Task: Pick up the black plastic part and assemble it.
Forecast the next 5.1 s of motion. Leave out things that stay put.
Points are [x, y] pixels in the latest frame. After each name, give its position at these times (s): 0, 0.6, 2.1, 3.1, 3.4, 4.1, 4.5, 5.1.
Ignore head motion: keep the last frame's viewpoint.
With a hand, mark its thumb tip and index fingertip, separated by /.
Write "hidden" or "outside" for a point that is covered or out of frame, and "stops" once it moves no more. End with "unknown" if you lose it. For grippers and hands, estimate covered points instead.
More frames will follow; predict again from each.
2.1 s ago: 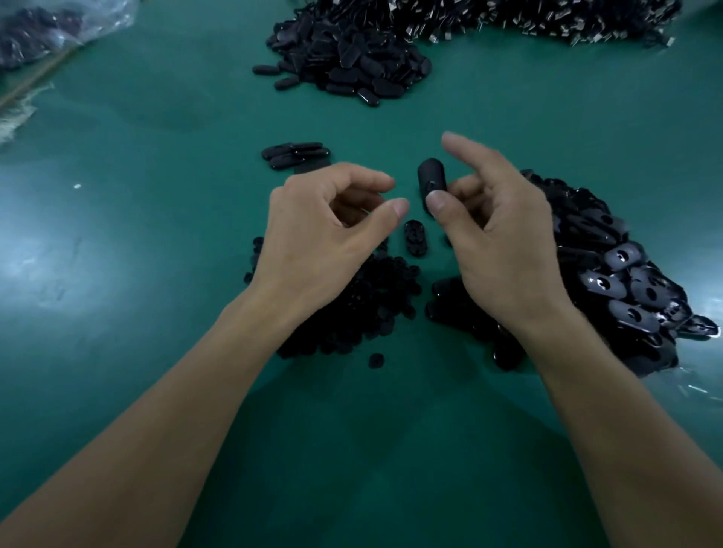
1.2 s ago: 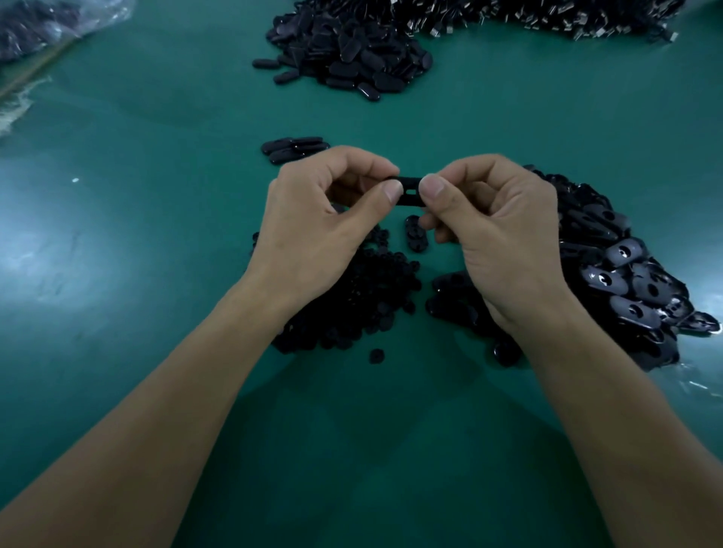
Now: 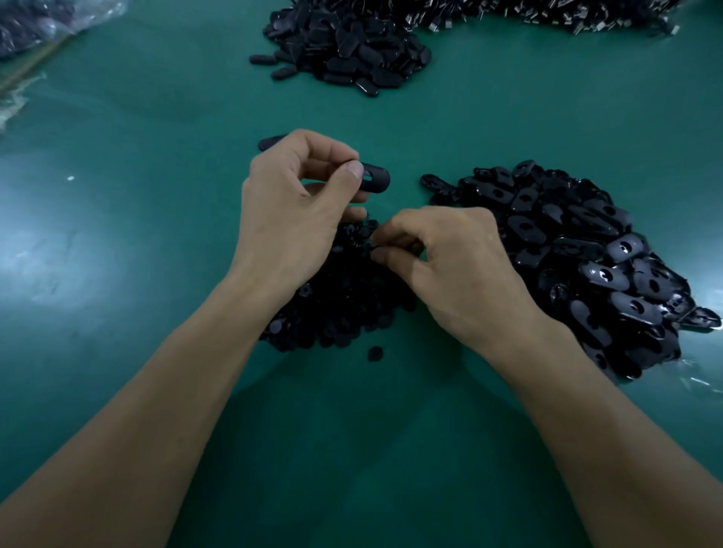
black oval plastic shell: [364, 176] [364, 173] [389, 182] [383, 185] [384, 185] [393, 196] [392, 192] [387, 189]
left hand: [353, 163]/[354, 162] [355, 159]/[353, 159] [375, 174]/[372, 174] [375, 171]/[378, 169] [372, 170]/[374, 169] [384, 183]/[392, 179] [380, 178]/[387, 174] [375, 173]/[380, 171]
right hand: [375, 245]/[371, 236] [394, 211]/[385, 215] [392, 200]/[406, 188] [416, 186]/[416, 191] [406, 200]/[392, 180] [407, 198]/[397, 190] [399, 201]/[406, 195] [394, 201]/[402, 197]

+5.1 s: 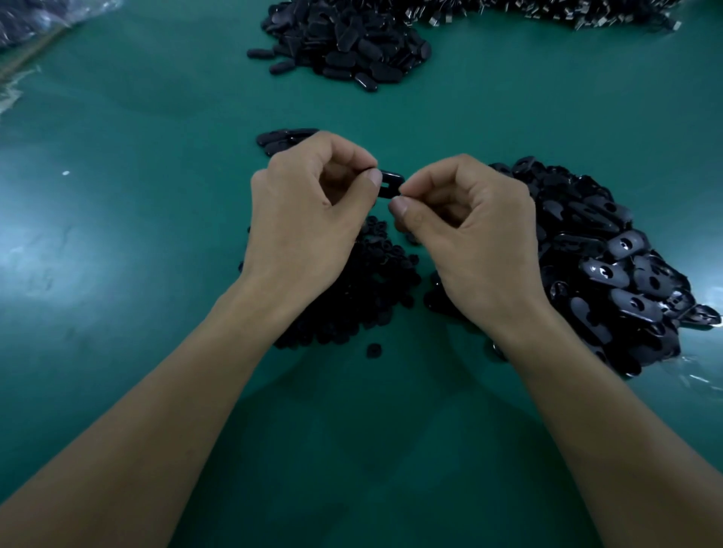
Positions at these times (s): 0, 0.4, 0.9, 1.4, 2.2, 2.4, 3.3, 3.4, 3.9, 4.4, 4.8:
black oval plastic shell: [386, 184] [396, 194] [400, 190] [392, 194] [396, 195] [398, 197] [381, 194] [376, 189] [397, 186] [397, 194] [395, 195]
left hand: [374, 168]/[380, 166] [391, 182]/[396, 181] [389, 183]/[401, 183] [387, 199]/[400, 178] [394, 196]/[408, 179] [391, 200]/[403, 183] [382, 196]/[385, 182] [376, 192]/[380, 177] [393, 193]/[401, 180] [395, 206]/[398, 191] [391, 207]/[395, 194]
right hand: [393, 197]/[401, 192] [408, 190]/[397, 180] [407, 194]/[403, 184] [402, 201]/[428, 185] [409, 200]/[445, 201] [416, 209]/[439, 214] [402, 212]/[415, 205] [395, 211]/[407, 199] [405, 190]/[406, 173] [402, 199]/[407, 193] [405, 200]/[407, 196]

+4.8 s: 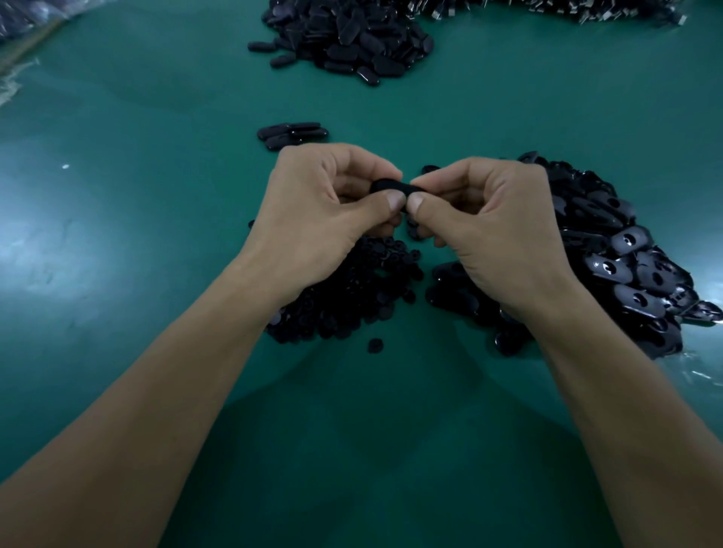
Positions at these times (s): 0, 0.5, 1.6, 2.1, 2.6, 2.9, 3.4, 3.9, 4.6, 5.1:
black oval plastic shell: [399, 189] [348, 152] [319, 151] [317, 149] stops
black oval plastic shell: hidden hidden [473, 213] [451, 198] [423, 181] [407, 177] [427, 186] [398, 174] [370, 156] [369, 159]
left hand: [394, 201]/[398, 188] [348, 149]/[346, 142] [323, 136]/[309, 127] [378, 156]/[383, 154] [407, 180]/[410, 181] [401, 177]/[403, 159] [418, 184]/[400, 192] [381, 149]/[385, 164] [360, 159]/[364, 142] [355, 155]/[364, 140]
right hand: [408, 194]/[410, 190] [451, 188]/[457, 163] [465, 222]/[465, 208] [484, 192]/[475, 186] [434, 162]/[441, 155] [414, 181]/[428, 161] [430, 169]/[413, 140] [429, 173]/[416, 154] [386, 245]/[378, 240] [382, 239]/[379, 232]

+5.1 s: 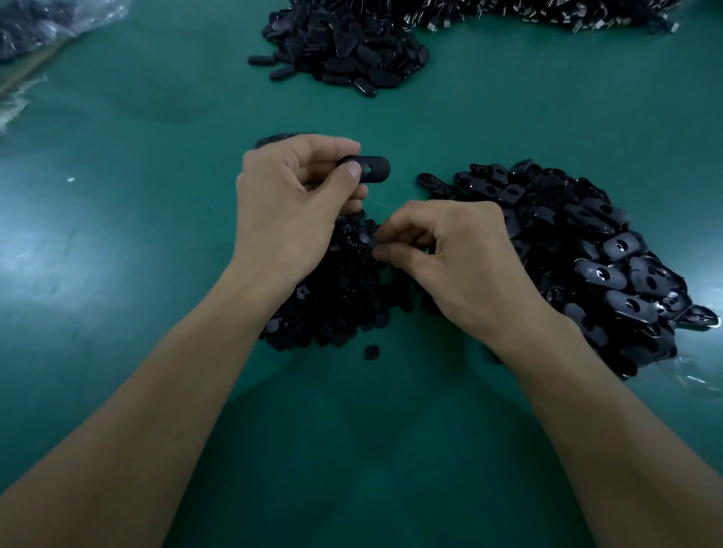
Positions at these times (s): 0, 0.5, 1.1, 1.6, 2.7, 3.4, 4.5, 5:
black oval plastic shell: [364, 169] [363, 168] [365, 172] [380, 190] [399, 194] [392, 205] [396, 187] [394, 191]
left hand: [351, 166]/[358, 152] [352, 165]/[357, 152] [354, 169]/[362, 153] [369, 185]/[376, 176] [392, 194]/[405, 177] [386, 216]/[405, 195] [392, 199]/[392, 177] [391, 206]/[394, 183]
right hand: [377, 247]/[374, 240] [388, 212]/[389, 227] [392, 219]/[385, 197] [404, 194]/[398, 179] [405, 200]/[434, 194] [400, 211]/[439, 217] [403, 193]/[407, 177] [402, 197]/[405, 182]

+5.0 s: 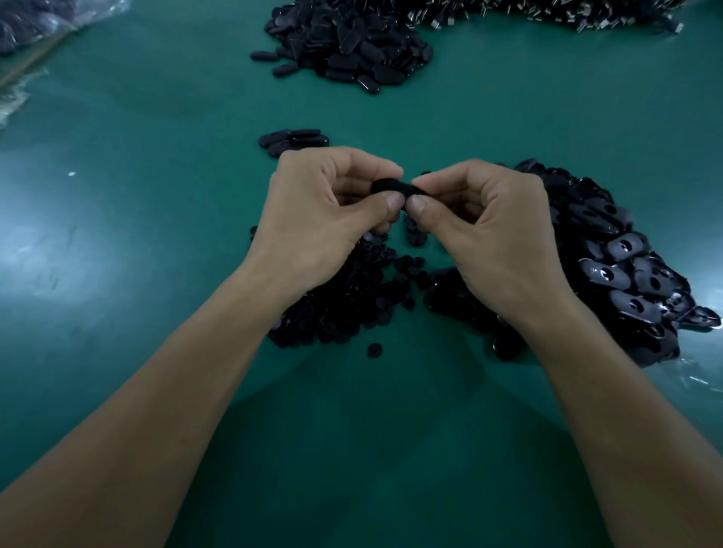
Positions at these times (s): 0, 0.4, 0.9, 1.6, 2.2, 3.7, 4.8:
black oval plastic shell: [399, 189] [399, 191] [392, 190] [295, 142] [309, 160] hidden hidden
black oval plastic shell: hidden hidden hidden hidden [491, 181] [397, 194] [360, 165]
left hand: [395, 203]/[399, 180] [395, 206]/[399, 183] [388, 193]/[394, 175] [300, 128]/[285, 110] [306, 135]/[292, 124] [402, 194]/[371, 189] [349, 166]/[344, 158]
right hand: [406, 194]/[410, 180] [404, 195]/[411, 191] [409, 189]/[402, 174] [467, 221]/[471, 213] [492, 177]/[477, 160] [410, 198]/[422, 128] [376, 251]/[372, 238]

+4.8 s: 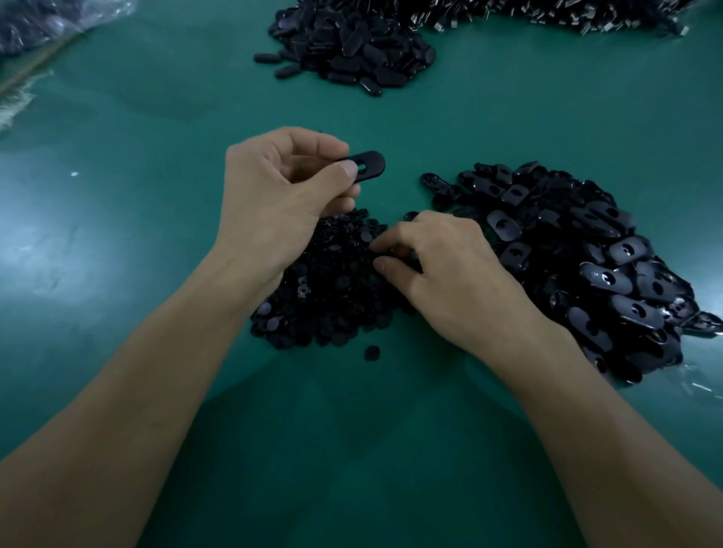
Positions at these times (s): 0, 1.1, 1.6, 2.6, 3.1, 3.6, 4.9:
black oval plastic shell: [359, 167] [360, 182] [377, 200] [391, 209] [392, 222] [391, 208] [379, 212]
left hand: [348, 169]/[343, 160] [352, 174]/[353, 163] [370, 192]/[375, 179] [388, 211]/[402, 195] [378, 218]/[398, 203] [381, 210]/[399, 191] [377, 216]/[386, 200]
right hand: [375, 253]/[372, 241] [399, 218]/[392, 230] [404, 211]/[387, 192] [395, 214]/[422, 214] [408, 220]/[422, 225] [412, 211]/[443, 218] [401, 216]/[413, 209]

